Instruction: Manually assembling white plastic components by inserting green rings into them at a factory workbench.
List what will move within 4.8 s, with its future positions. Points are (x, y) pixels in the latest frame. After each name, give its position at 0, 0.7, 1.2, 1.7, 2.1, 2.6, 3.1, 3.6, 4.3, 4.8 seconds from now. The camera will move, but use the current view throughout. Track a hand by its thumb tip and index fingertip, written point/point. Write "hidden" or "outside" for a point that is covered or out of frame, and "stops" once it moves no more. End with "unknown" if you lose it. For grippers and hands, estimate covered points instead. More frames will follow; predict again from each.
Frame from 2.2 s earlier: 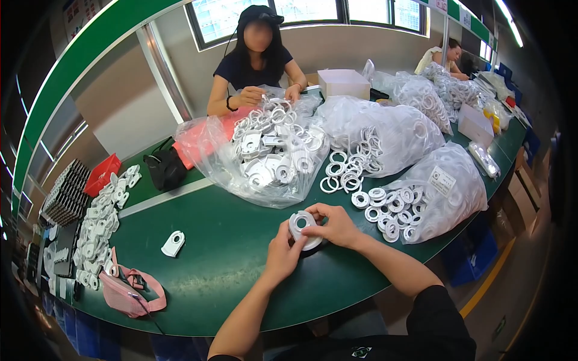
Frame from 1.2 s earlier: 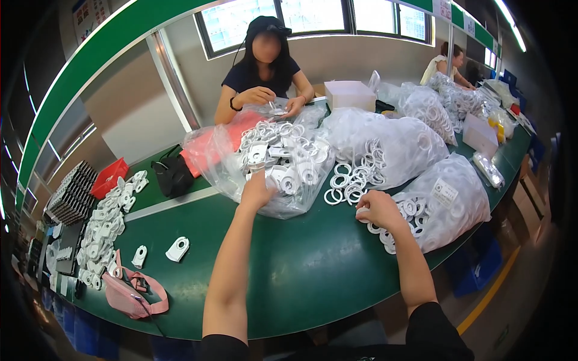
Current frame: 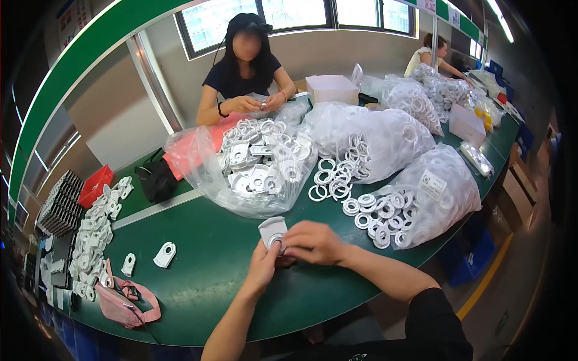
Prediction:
white plastic housing: (273, 233) (280, 250) (289, 250) (293, 253) (294, 256) (292, 256) (286, 252) (293, 254) (296, 258) (287, 243)
thick white ring: (278, 244) (276, 241) (291, 241) (297, 243) hidden hidden hidden hidden hidden hidden
thin white split ring: hidden (358, 175) (352, 172) (298, 239) hidden hidden hidden hidden hidden hidden
left hand: (278, 241)/(281, 240) (275, 242)/(283, 233) (298, 258)/(297, 237) (301, 261)/(299, 239) (300, 256)/(301, 241) (300, 256)/(301, 248) (281, 242)/(287, 245) (285, 243)/(292, 250) (285, 246)/(285, 254) (295, 248)/(291, 240)
right hand: (294, 247)/(292, 241) (352, 175)/(354, 174) (352, 171)/(350, 171) (298, 236)/(295, 231) (297, 239)/(294, 235) (299, 241)/(296, 241) (296, 229)/(291, 228) (296, 239)/(291, 239) (295, 245)/(296, 244) (296, 227)/(299, 230)

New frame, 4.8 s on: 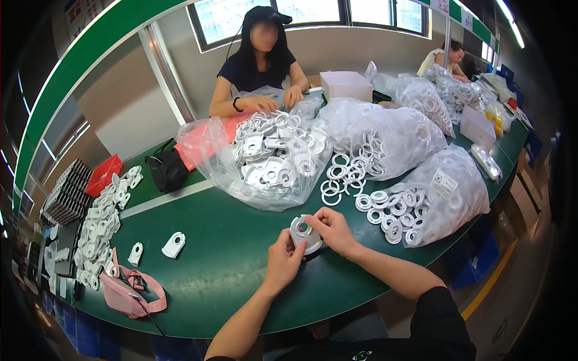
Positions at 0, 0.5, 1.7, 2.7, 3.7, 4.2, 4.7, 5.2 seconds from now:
white plastic housing: (305, 235) (297, 234) (142, 239) stops
white plastic housing: hidden hidden hidden (295, 245) (291, 235) (282, 235) (310, 245) (313, 251)
thick white ring: (364, 202) (364, 202) (364, 202) (306, 227) (289, 228) (279, 229) (312, 236) hidden
thin white split ring: hidden hidden hidden hidden (322, 211) (308, 235) (313, 234) hidden
left hand: (306, 242)/(303, 234) (296, 238)/(297, 233) (188, 221)/(176, 220) (287, 228)/(289, 227) (300, 234)/(294, 223) (301, 237)/(286, 225) (311, 254)/(312, 232) (314, 250)/(317, 238)
right hand: (308, 220)/(311, 223) (305, 231)/(303, 223) (358, 210)/(362, 196) (308, 240)/(308, 211) (329, 200)/(330, 205) (310, 225)/(307, 222) (312, 230)/(310, 226) (310, 237)/(306, 231)

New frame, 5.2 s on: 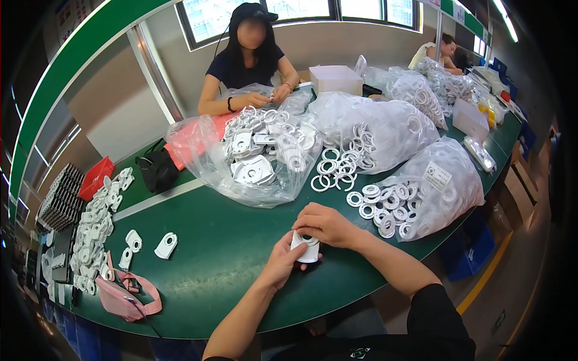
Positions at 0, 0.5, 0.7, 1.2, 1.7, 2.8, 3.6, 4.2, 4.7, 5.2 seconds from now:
white plastic housing: (305, 247) (295, 247) (301, 249) (296, 245) (299, 245) (292, 234) (111, 239) stops
white plastic housing: hidden hidden hidden hidden hidden (253, 171) (253, 171) (255, 165) (273, 199) (292, 244)
thick white ring: (355, 199) (355, 199) (355, 199) (355, 199) (355, 199) (355, 199) (354, 197) (342, 184) (316, 194) (287, 237)
left hand: (307, 246)/(310, 234) (307, 243)/(308, 231) (306, 239)/(303, 233) (292, 234)/(295, 237) (289, 230)/(294, 243) (302, 241)/(289, 227) (203, 184)/(198, 176) (258, 179)/(249, 164) (269, 216)/(265, 204) (280, 232)/(293, 227)
right hand: (301, 233)/(297, 228) (302, 225)/(298, 221) (305, 229)/(302, 228) (301, 220)/(297, 219) (300, 231)/(293, 230) (300, 227)/(303, 218) (350, 201)/(356, 189) (336, 195)/(341, 181) (316, 208)/(319, 189) (299, 229)/(294, 209)

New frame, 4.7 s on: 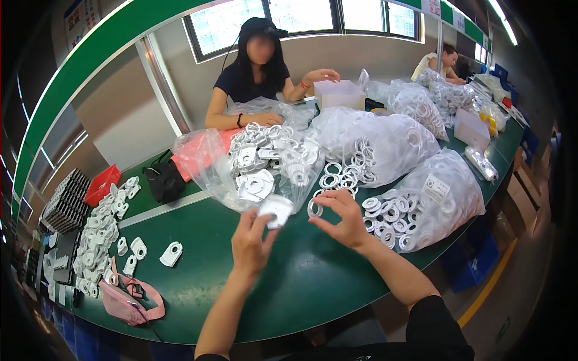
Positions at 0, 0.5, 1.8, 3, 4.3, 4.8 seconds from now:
white plastic housing: (275, 212) (292, 256) (287, 247) (292, 244) (291, 247) (283, 248)
thick white ring: (315, 208) (288, 249) (287, 241) hidden hidden hidden
left hand: (270, 229)/(267, 218) (281, 244)/(294, 240) (290, 251)/(294, 239) (290, 247)/(296, 243) (300, 254)/(290, 236) (284, 250)/(276, 233)
right hand: (316, 221)/(319, 203) (300, 242)/(295, 223) (307, 252)/(295, 249) (302, 234)/(298, 233) stops

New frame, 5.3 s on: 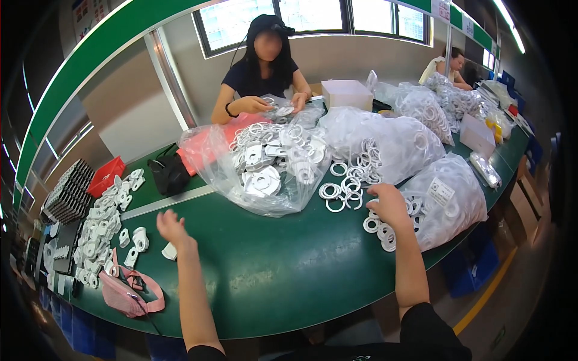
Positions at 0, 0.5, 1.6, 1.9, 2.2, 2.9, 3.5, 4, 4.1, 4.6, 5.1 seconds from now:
white plastic housing: (264, 182) (268, 180) (293, 247) (299, 244) (307, 250) (309, 253) (309, 254) (308, 254) (306, 254) (309, 260) (305, 239)
thick white ring: (375, 205) (376, 200) (290, 239) (296, 236) (307, 242) hidden hidden hidden hidden hidden hidden
thin white split ring: hidden hidden (350, 201) (348, 189) (309, 238) hidden hidden hidden hidden hidden hidden
left hand: (170, 209)/(166, 210) (257, 188)/(260, 184) (285, 236)/(295, 235) (296, 243)/(301, 233) (311, 257)/(309, 238) (311, 253)/(312, 240) (310, 253)/(310, 235) (312, 254)/(312, 239) (311, 253)/(311, 238) (301, 246)/(302, 248) (299, 242)/(300, 234)
right hand: (369, 206)/(371, 193) (374, 203)/(378, 201) (347, 205)/(354, 200) (347, 191)/(348, 188) (309, 235)/(303, 230) (309, 241)/(302, 235) (308, 236)/(304, 234) (308, 238)/(304, 232) (307, 237)/(304, 232) (309, 241)/(311, 240) (308, 229)/(303, 228)

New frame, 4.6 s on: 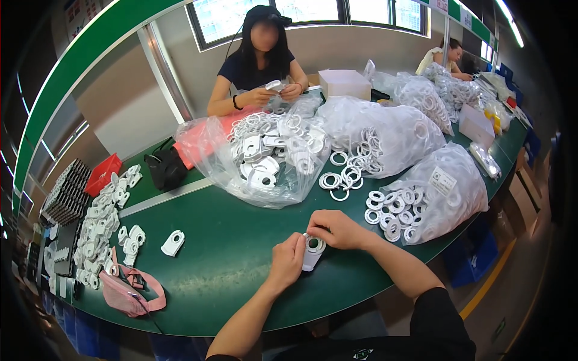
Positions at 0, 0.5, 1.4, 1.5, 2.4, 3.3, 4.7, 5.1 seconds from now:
white plastic housing: (312, 252) (307, 230) (303, 226) (305, 228) (157, 217) (144, 239) stops
white plastic housing: (264, 180) (264, 180) (264, 180) (264, 180) (264, 180) (265, 177) (298, 238) (303, 232)
thick white ring: hidden hidden hidden hidden hidden (363, 177) (294, 230) (301, 225)
thin white split ring: hidden hidden hidden hidden hidden hidden (348, 183) (315, 212)
left hand: (304, 237)/(305, 239) (301, 233)/(302, 226) (305, 234)/(295, 222) (307, 239)/(297, 226) (159, 214)/(161, 215) (261, 179)/(259, 167) (288, 226)/(302, 230) (308, 241)/(305, 223)
right hand: (312, 232)/(313, 231) (310, 219)/(305, 219) (309, 218)/(307, 218) (309, 217)/(310, 218) (358, 195)/(364, 187) (359, 174)/(359, 171) (349, 184)/(352, 179) (324, 205)/(320, 201)

